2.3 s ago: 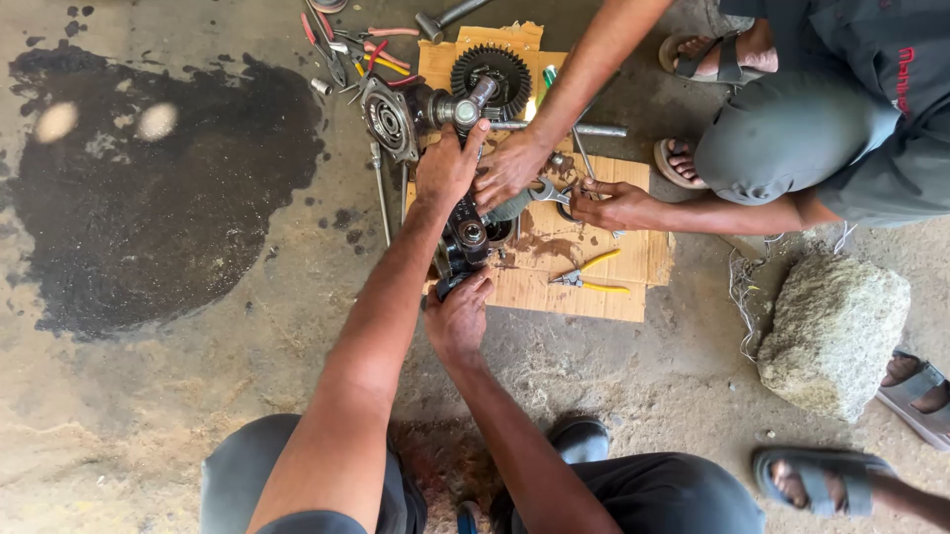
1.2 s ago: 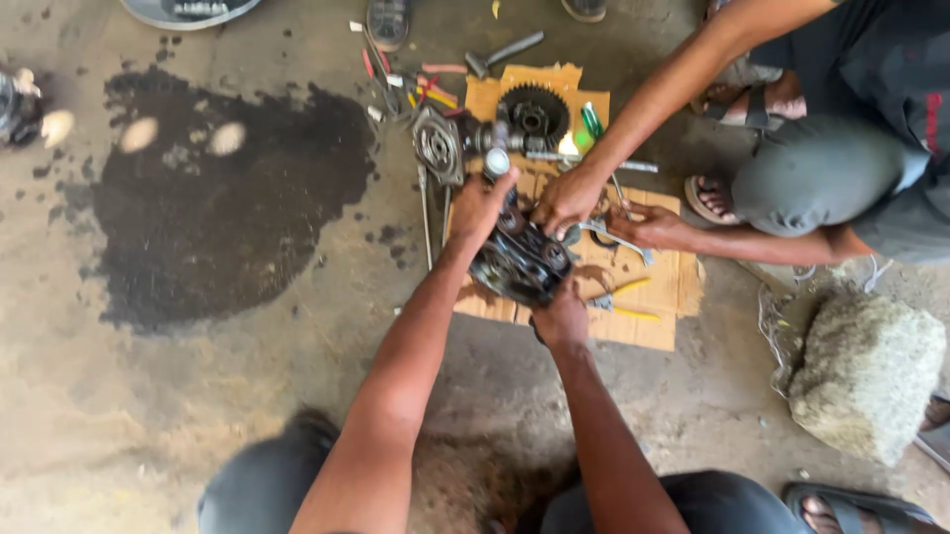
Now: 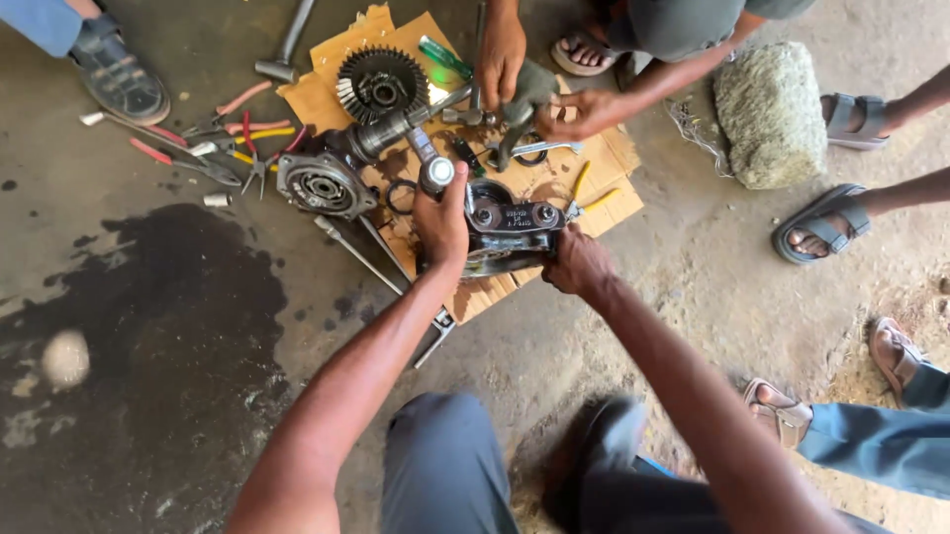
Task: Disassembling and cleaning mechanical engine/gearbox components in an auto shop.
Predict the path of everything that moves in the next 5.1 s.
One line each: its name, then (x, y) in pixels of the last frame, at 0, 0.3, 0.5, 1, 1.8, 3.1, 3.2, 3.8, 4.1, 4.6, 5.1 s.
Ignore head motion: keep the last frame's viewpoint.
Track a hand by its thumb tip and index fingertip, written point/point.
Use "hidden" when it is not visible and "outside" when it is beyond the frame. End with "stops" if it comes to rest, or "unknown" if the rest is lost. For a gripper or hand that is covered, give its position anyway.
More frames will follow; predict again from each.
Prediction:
black cleaning rag: (561, 268) (565, 262) (577, 244) (581, 251) (566, 230) (636, 206) (627, 207) (614, 200) (505, 315) (495, 321) (490, 312)
left hand: (459, 169)/(461, 175) (470, 179)/(465, 174) (486, 188)/(476, 194) (521, 162)/(515, 157) (491, 190)/(493, 183) (474, 195)/(475, 184) (474, 192)/(475, 185) (473, 198)/(473, 191) stops
right hand: (545, 265)/(557, 236) (558, 256)/(567, 233) (561, 229)/(567, 208) (565, 230)/(572, 200) (552, 232)/(575, 191) (633, 212)/(620, 210) (630, 204)/(636, 191) (618, 210)/(626, 207) (502, 250)/(501, 268) (496, 283)/(492, 297) (484, 261)/(493, 284)

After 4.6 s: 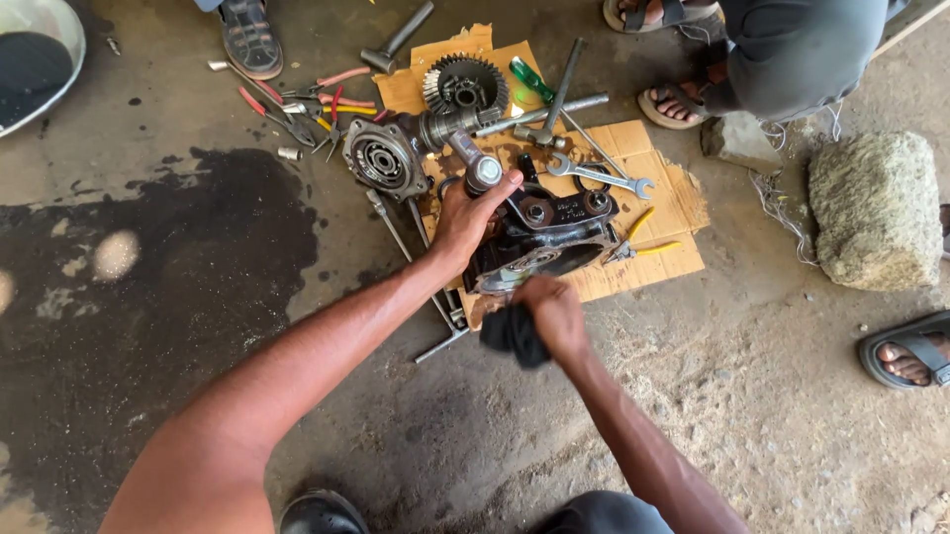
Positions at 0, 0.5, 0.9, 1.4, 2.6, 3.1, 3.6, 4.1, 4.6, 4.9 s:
black metal gearbox housing with ball-joint arm: (543, 234) (547, 232) (548, 232) (536, 232) (508, 240) (525, 248) (531, 247) (553, 233) (559, 234) (566, 243)
black cleaning rag: (512, 331) (508, 314) (496, 301) (612, 215) (539, 231) (567, 200) (506, 162) (503, 184) (514, 179) (527, 224)
left hand: (514, 180)/(516, 185) (517, 177)/(516, 183) (520, 174)/(520, 184) (521, 170)/(517, 174) (540, 153)/(534, 134) (545, 152)/(538, 172) (492, 106)/(527, 149) (506, 159)/(520, 184) (531, 193)/(523, 196) (509, 246)/(526, 207)
right hand: (523, 292)/(515, 305) (514, 259)/(519, 287) (523, 258)/(518, 278) (665, 160)/(654, 175) (527, 204)/(563, 185) (562, 162)/(591, 136) (519, 171)/(535, 125) (560, 121)/(556, 116) (555, 120)/(543, 131) (555, 119)/(541, 128)

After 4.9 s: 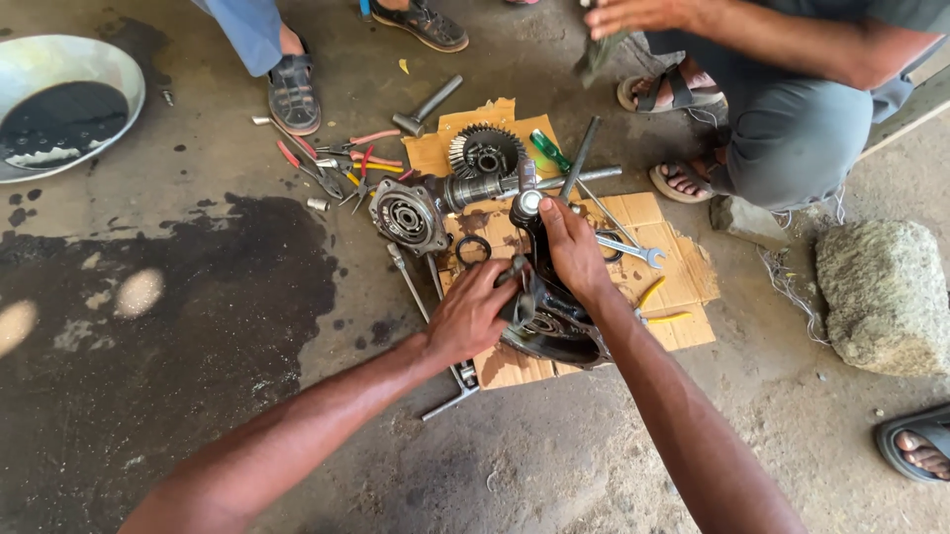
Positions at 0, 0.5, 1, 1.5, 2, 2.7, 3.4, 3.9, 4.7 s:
black metal gearbox housing with ball-joint arm: (555, 311) (550, 308) (546, 310) (554, 310) (564, 313) (554, 314) (550, 300) (530, 343) (541, 338)
black cleaning rag: (520, 291) (514, 263) (502, 280) (509, 295) (530, 308) (515, 311) (497, 241) (547, 240) (645, 273)
left hand: (502, 310)/(519, 275) (524, 270)/(516, 243) (506, 283)/(501, 262) (477, 310)/(511, 273) (515, 307)/(526, 281) (491, 308)/(514, 286) (512, 233)/(507, 231) (572, 251)/(539, 263) (580, 252)/(557, 224)
right hand: (548, 199)/(536, 204) (541, 198)/(532, 209) (532, 213)/(533, 206) (533, 209)/(537, 200) (527, 207)/(528, 212) (525, 212)/(527, 220) (543, 244)/(535, 241) (561, 288)/(549, 284) (656, 286)/(656, 278)

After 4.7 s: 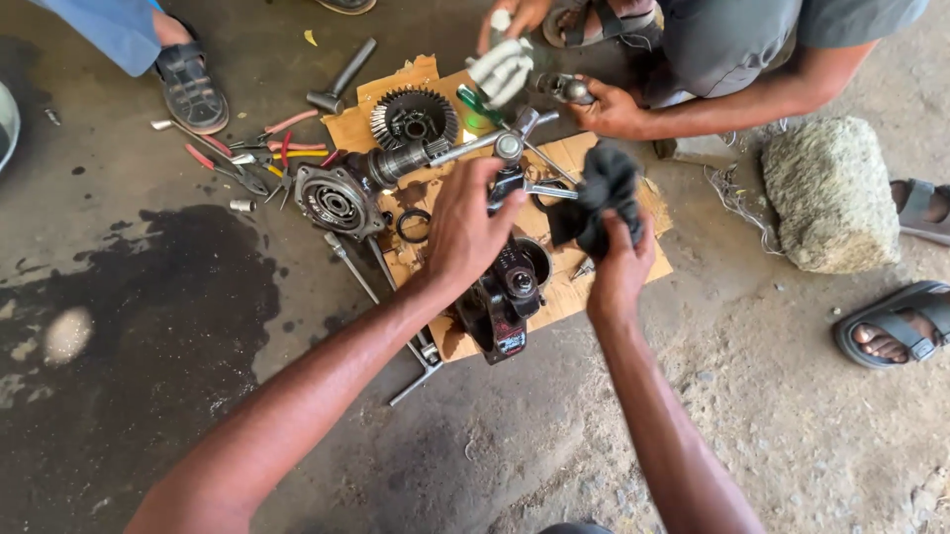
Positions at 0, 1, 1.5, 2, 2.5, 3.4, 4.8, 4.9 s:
black metal gearbox housing with ball-joint arm: (499, 289) (493, 293) (498, 299) (513, 298) (510, 276) (507, 277) (529, 269) (529, 268)
black cleaning rag: (600, 200) (523, 260) (569, 295) (548, 249) (553, 271) (520, 303) (581, 264) (620, 248)
left hand: (524, 191)/(497, 164) (527, 194)/(507, 205) (538, 199)/(505, 201) (537, 175)/(514, 188) (617, 226)/(607, 213) (603, 247)/(585, 197) stops
right hand: (612, 213)/(612, 204) (534, 266)/(523, 250) (535, 292)/(543, 286) (523, 239)/(528, 237) (535, 254)/(556, 256) (512, 290)/(509, 278) (590, 249)/(598, 237) (618, 241)/(624, 230)

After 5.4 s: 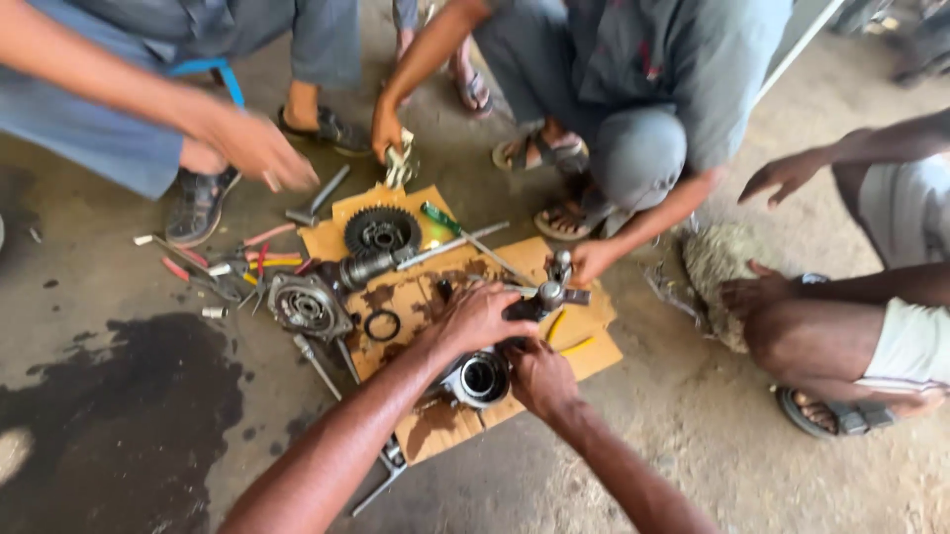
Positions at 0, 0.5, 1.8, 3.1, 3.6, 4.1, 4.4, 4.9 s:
black cleaning rag: (515, 353) (480, 381) (481, 369) (568, 416) (499, 372) (529, 388) (497, 424) (530, 368)
right hand: (514, 364)/(507, 345) (470, 400)/(472, 366) (498, 378)/(515, 383) (544, 402)/(547, 401) (519, 398)/(510, 372) (535, 388)/(523, 380) (502, 417)/(500, 399) (544, 370)/(555, 371)

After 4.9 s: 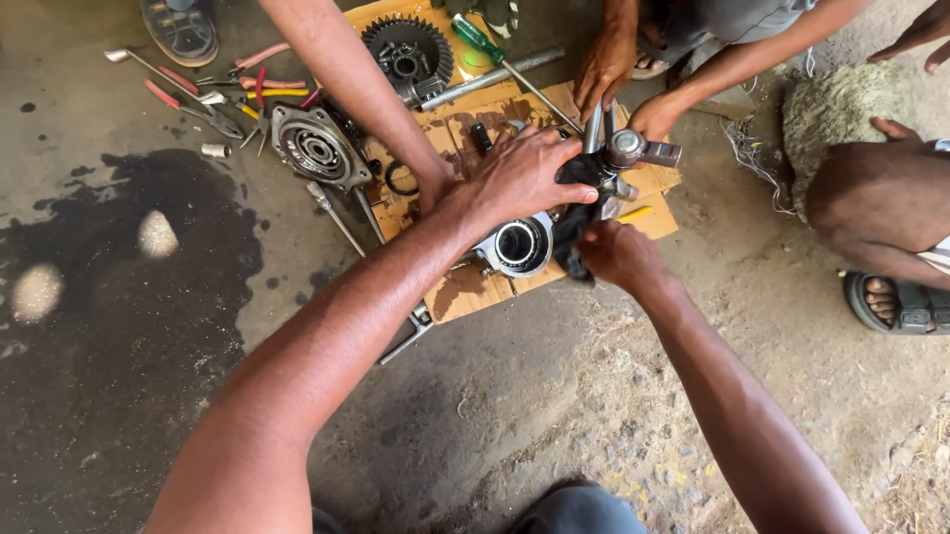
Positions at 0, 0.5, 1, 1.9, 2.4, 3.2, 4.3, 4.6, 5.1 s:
black metal gearbox housing with ball-joint arm: (515, 234) (491, 241) (493, 243) (503, 241) (502, 242) (501, 243) (493, 267) (501, 266) (541, 234)
black cleaning rag: (574, 242) (589, 223) stops
left hand: (595, 202)/(579, 143) (590, 203)/(571, 152) (591, 205)/(574, 150) (589, 206)/(572, 157) (588, 208)/(566, 169) (587, 207)/(567, 165) (589, 224)/(569, 187) (584, 220)/(574, 172) (547, 227)/(532, 173)
right hand: (582, 240)/(593, 243) (525, 257)/(518, 258) (533, 258)/(526, 258) (515, 266)/(513, 266) (517, 267)/(508, 265) (502, 259)/(491, 257) (508, 277)/(500, 283) (518, 289)/(514, 291) (533, 282)/(522, 270)

